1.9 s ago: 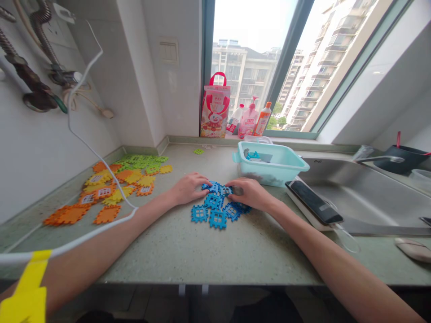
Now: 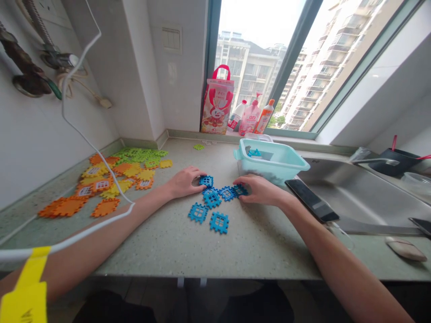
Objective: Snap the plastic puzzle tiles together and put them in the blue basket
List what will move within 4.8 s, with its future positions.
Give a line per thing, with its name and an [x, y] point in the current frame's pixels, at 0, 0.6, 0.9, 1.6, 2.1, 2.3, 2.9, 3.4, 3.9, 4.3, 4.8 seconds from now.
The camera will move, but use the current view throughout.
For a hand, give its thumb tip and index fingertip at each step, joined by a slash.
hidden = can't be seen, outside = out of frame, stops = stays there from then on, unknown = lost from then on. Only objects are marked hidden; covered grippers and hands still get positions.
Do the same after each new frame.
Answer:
blue puzzle tile stack: [206, 181] [208, 182] [214, 189] [213, 187] [201, 176] [201, 175] [213, 187] [213, 186] [204, 176] [211, 188] [212, 187]
dark blue window puzzle tile: [211, 196] [211, 196] [211, 196] [211, 196] [220, 203] [224, 190] [223, 173] [212, 184] hidden hidden hidden
light blue window puzzle tile: [212, 202] [212, 202] [212, 202] [212, 202] [212, 202] [212, 202] [212, 202] [212, 202] [217, 207] [221, 180] [209, 186]
blue window puzzle tile: [239, 190] [233, 187] [233, 176] [213, 185] hidden hidden hidden hidden hidden hidden hidden
left hand: [206, 187]/[208, 177] [207, 188]/[210, 179] [212, 195]/[216, 181] [211, 194]/[215, 166] [201, 183]/[201, 161] [201, 183]/[201, 161] [209, 194]/[215, 169] [209, 194]/[214, 168] [204, 185]/[204, 162] [208, 196]/[214, 169] [209, 196]/[214, 166]
right hand: [242, 196]/[234, 186] [230, 193]/[229, 184] [230, 182]/[233, 171] [220, 192]/[214, 182] [233, 199]/[220, 198] [230, 197]/[224, 190] [228, 182]/[226, 174] [220, 191]/[217, 183] [222, 212]/[214, 200] [226, 186]/[221, 178] [218, 196]/[213, 182]

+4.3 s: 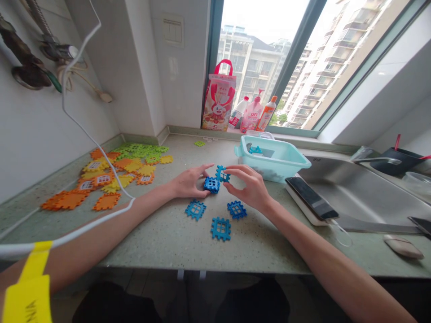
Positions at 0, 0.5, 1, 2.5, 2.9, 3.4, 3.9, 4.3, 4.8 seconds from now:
blue puzzle tile stack: [211, 185] [212, 183] [204, 173] [205, 175] [201, 171] [216, 186] [215, 186] [216, 187] [221, 187]
dark blue window puzzle tile: [236, 209] [236, 209] [236, 209] [236, 209] [232, 204] [233, 168] [220, 189] hidden hidden
light blue window puzzle tile: [222, 174] [211, 181] hidden hidden hidden hidden hidden hidden hidden
left hand: [208, 192]/[215, 165] [209, 193]/[214, 163] [202, 181]/[202, 155] [203, 184]/[203, 156] [201, 180]/[200, 154] [212, 196]/[215, 163] [213, 197]/[214, 160] [205, 196]/[212, 161] [203, 193]/[211, 161]
right hand: [226, 183]/[222, 174] [218, 192]/[213, 178] [205, 219]/[198, 210] [224, 196]/[226, 195] [235, 216]/[225, 201] [231, 178]/[230, 164] [218, 198]/[214, 184] [219, 198]/[213, 183] [227, 193]/[219, 183]

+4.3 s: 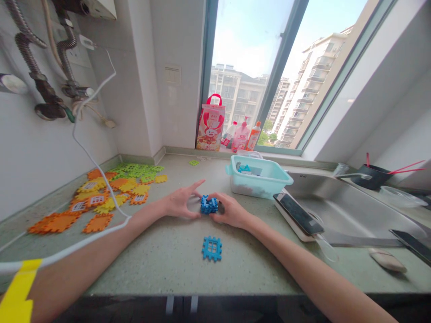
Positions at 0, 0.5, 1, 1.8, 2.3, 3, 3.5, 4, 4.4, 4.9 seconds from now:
blue puzzle tile stack: [209, 205] [213, 204] [272, 159] hidden hidden hidden hidden hidden hidden hidden
left hand: [198, 215]/[205, 180] [197, 212]/[204, 180] [196, 212]/[204, 181] [197, 211]/[205, 190] [195, 199]/[198, 187] [184, 184]/[178, 177] [180, 181]/[177, 173] [179, 184]/[188, 179] [150, 179]/[152, 175] [146, 185]/[137, 181]
right hand: [212, 216]/[206, 201] [219, 211]/[211, 201] [267, 166]/[273, 160] [243, 182]/[242, 168] [207, 267]/[197, 248] [278, 160]/[272, 171] [226, 190]/[221, 186] [198, 197]/[194, 190] [201, 197]/[197, 192] [206, 197]/[201, 195]

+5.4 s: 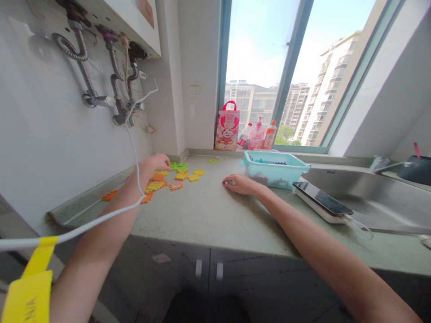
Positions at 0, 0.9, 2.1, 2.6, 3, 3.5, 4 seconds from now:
left hand: [171, 170]/[168, 168] [160, 173]/[150, 170] [153, 167]/[148, 167] [144, 166]/[146, 165] [149, 182]/[140, 180] [149, 183]/[135, 181] [153, 172]/[155, 170]

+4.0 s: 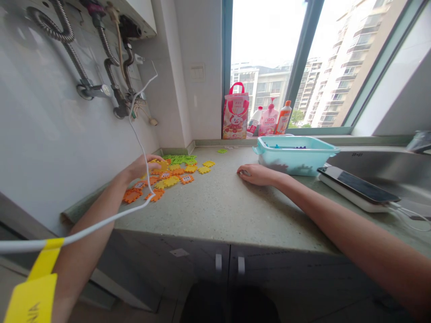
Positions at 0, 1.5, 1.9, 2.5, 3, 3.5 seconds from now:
yellow square puzzle tile: [158, 168] [198, 220] stops
bunch of yellow puzzle tiles: [168, 182] [203, 199] [208, 196] [215, 188] [217, 189] [216, 196]
orange window puzzle tile: [186, 179] [186, 179] [200, 176] [175, 183] hidden hidden
left hand: [161, 167]/[163, 165] [194, 181]/[206, 179] [195, 177]/[198, 179] [181, 170]/[180, 169] [196, 184]/[202, 176] [200, 185]/[207, 177]
right hand: [241, 175]/[237, 174] [211, 209]/[190, 196] [208, 208]/[201, 193] [213, 200]/[212, 191] [214, 190]/[211, 177] [213, 189]/[207, 178]

